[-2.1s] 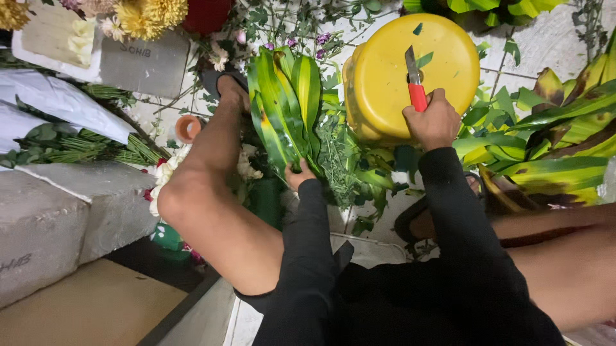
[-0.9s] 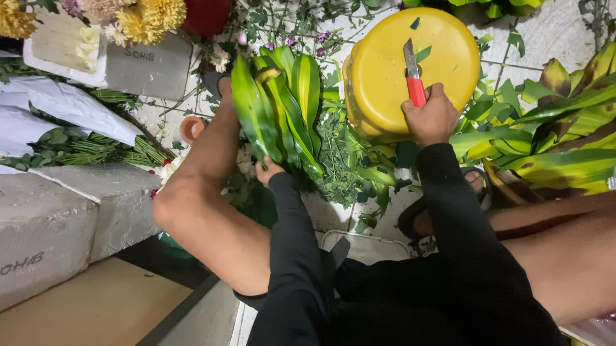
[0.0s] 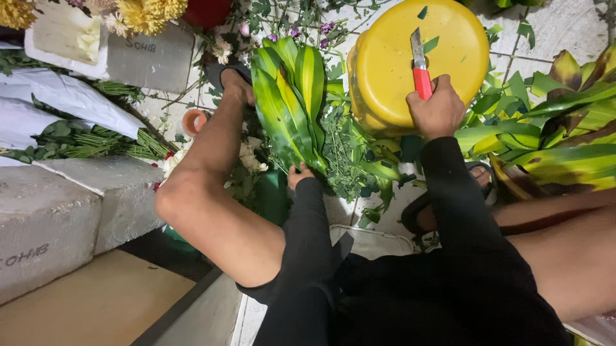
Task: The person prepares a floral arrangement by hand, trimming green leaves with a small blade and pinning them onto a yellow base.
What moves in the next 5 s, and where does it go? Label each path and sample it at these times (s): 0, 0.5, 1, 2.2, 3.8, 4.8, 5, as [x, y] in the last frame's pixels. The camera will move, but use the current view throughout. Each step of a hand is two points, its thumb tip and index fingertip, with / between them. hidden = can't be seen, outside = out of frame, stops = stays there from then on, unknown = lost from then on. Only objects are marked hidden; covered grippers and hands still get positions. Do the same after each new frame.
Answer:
red-handled utility knife: [421, 72] [419, 74] [418, 71] hidden [428, 61] stops
bunch of long green striped leaves: [279, 117] [280, 114] [281, 106] [415, 5] [235, 50] [388, 50] [395, 136]
left hand: [301, 162]/[294, 166] [304, 153]/[292, 164] [303, 143]/[290, 151] [388, 100]/[372, 69] [185, 14]/[153, 3] [379, 95]/[389, 78] [404, 145]/[416, 110]
right hand: [416, 95]/[431, 90] [417, 95]/[430, 91] [413, 94]/[427, 91] [405, 82]/[411, 70] [357, 88]/[351, 85] [447, 90]/[444, 87] [421, 132]/[412, 128]

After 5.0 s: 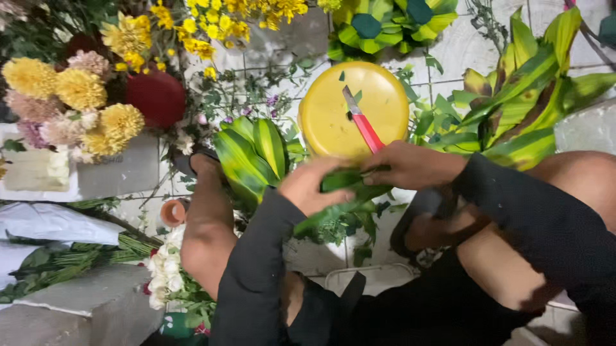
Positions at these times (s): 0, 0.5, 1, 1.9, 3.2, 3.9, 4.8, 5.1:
red-handled utility knife: [361, 120] [361, 120] [358, 118] [352, 140] [350, 131] [336, 149] [356, 127] [355, 128]
bunch of long green striped leaves: [345, 190] [340, 190] [308, 158] [324, 183] [314, 163] [323, 166] [323, 176] [325, 183]
left hand: [354, 197]/[354, 165] [345, 171]/[342, 177] [299, 143]/[302, 154] [328, 164]/[322, 173] [304, 147]/[305, 151] [316, 152]/[308, 166] [315, 150]/[315, 153] [332, 164]/[322, 151]
right hand: [364, 182]/[357, 179] [361, 137]/[348, 128] [358, 137]/[365, 122] [345, 150]/[344, 146] [346, 140]/[350, 133] [346, 156]/[349, 151] [349, 132]/[351, 136] [347, 135]/[351, 140]

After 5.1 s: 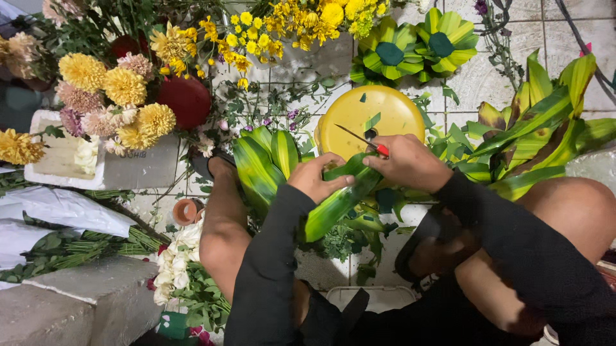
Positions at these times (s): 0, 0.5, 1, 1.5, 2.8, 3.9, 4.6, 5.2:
red-handled utility knife: [376, 146] [379, 143] [359, 165] [369, 163] [420, 125] hidden [375, 159] [369, 167]
bunch of long green striped leaves: [343, 195] [345, 191] [345, 192] [347, 180] [344, 157] [357, 159] [354, 164] [356, 168]
left hand: [352, 178]/[342, 165] [345, 162]/[346, 170] [347, 166]/[337, 180] [342, 166]/[342, 168] [330, 152]/[327, 150] [352, 158]/[354, 160] [350, 166]/[353, 160] [348, 167]/[350, 162]
right hand: [368, 152]/[371, 157] [367, 155]/[368, 136] [369, 168]/[366, 166] [374, 169]/[370, 164] [418, 140]/[419, 147] [382, 146]/[376, 136] [377, 165]/[385, 169] [367, 173]/[372, 178]

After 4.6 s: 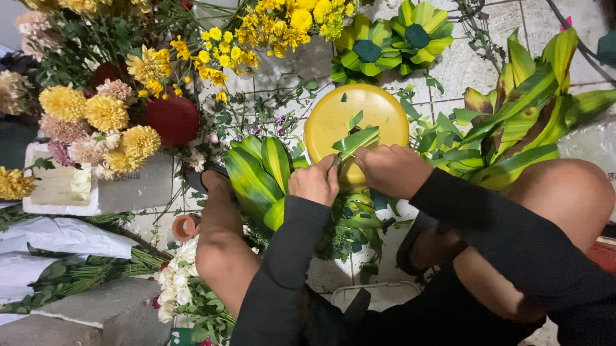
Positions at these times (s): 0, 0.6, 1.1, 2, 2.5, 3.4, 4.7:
red-handled utility knife: [357, 159] [355, 167] [357, 165] [365, 143] [373, 138] [391, 127] [386, 140]
bunch of long green striped leaves: [337, 165] [340, 169] [341, 171] [342, 169] [287, 202] [298, 173] [343, 191]
left hand: [333, 168]/[336, 162] [331, 169]/[332, 164] [342, 169]/[332, 166] [338, 174]/[338, 166] [342, 170]/[345, 159] [339, 165]/[337, 148] [349, 169]/[343, 163]
right hand: [360, 164]/[369, 167] [353, 172]/[359, 177] [354, 163]/[367, 192] [358, 158]/[350, 139] [377, 119]/[385, 115] [366, 128]/[354, 128] [358, 149]/[352, 137]

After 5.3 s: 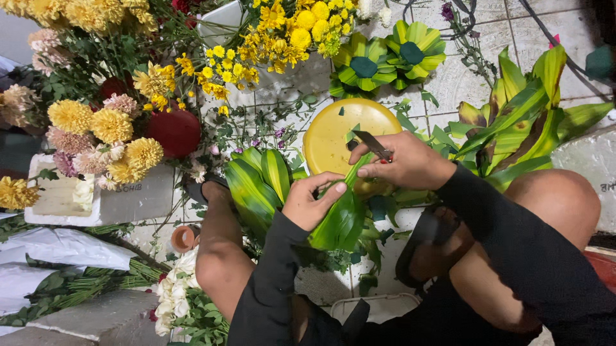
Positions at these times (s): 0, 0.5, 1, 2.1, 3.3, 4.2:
red-handled utility knife: [383, 154] [383, 141] [362, 170] [357, 170] [362, 154] [375, 147]
bunch of long green striped leaves: [342, 210] [337, 212] [353, 223] [347, 207] [339, 193] [340, 180]
left hand: [343, 184]/[349, 182] [337, 176]/[341, 184] [350, 181]/[353, 180] [342, 181]/[339, 177] [341, 179]/[331, 167] [340, 176]/[329, 157]
right hand: [364, 169]/[357, 162] [359, 142]/[354, 121] [346, 165]/[339, 153] [363, 174]/[363, 169] [340, 168]/[341, 164] [349, 155]/[352, 143]

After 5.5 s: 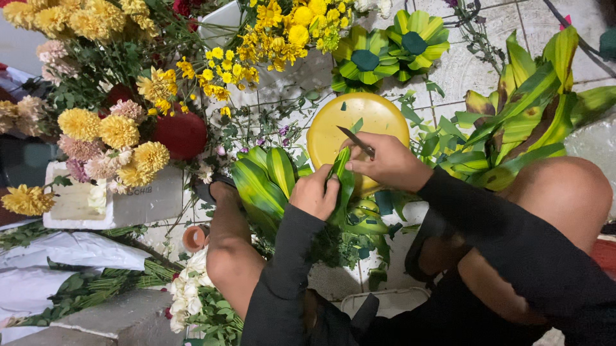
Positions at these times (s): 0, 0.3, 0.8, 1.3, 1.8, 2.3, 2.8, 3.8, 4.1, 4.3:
red-handled utility knife: [370, 152] [371, 149] [369, 153] [345, 169] [358, 169] [370, 168] [358, 158] [372, 160] [375, 165] [373, 167]
bunch of long green striped leaves: [341, 185] [342, 181] [343, 181] [343, 184] [343, 180] [349, 176] [350, 185] [331, 215] [331, 226] [329, 232]
left hand: [333, 176]/[335, 178] [331, 176]/[335, 168] [331, 178]/[335, 173] [332, 178]/[334, 175] [325, 176]/[331, 178] [332, 175]/[337, 175] [339, 176]/[344, 176] [327, 172]/[334, 169] [333, 183]/[343, 168] [334, 184]/[349, 175]
right hand: [346, 168]/[344, 148] [347, 163]/[347, 147] [349, 159]/[346, 142] [348, 176]/[351, 176] [358, 178]/[356, 175] [362, 172]/[367, 173] [354, 160]/[362, 163] [355, 170]/[339, 151] [359, 178]/[348, 170] [352, 176]/[341, 173]

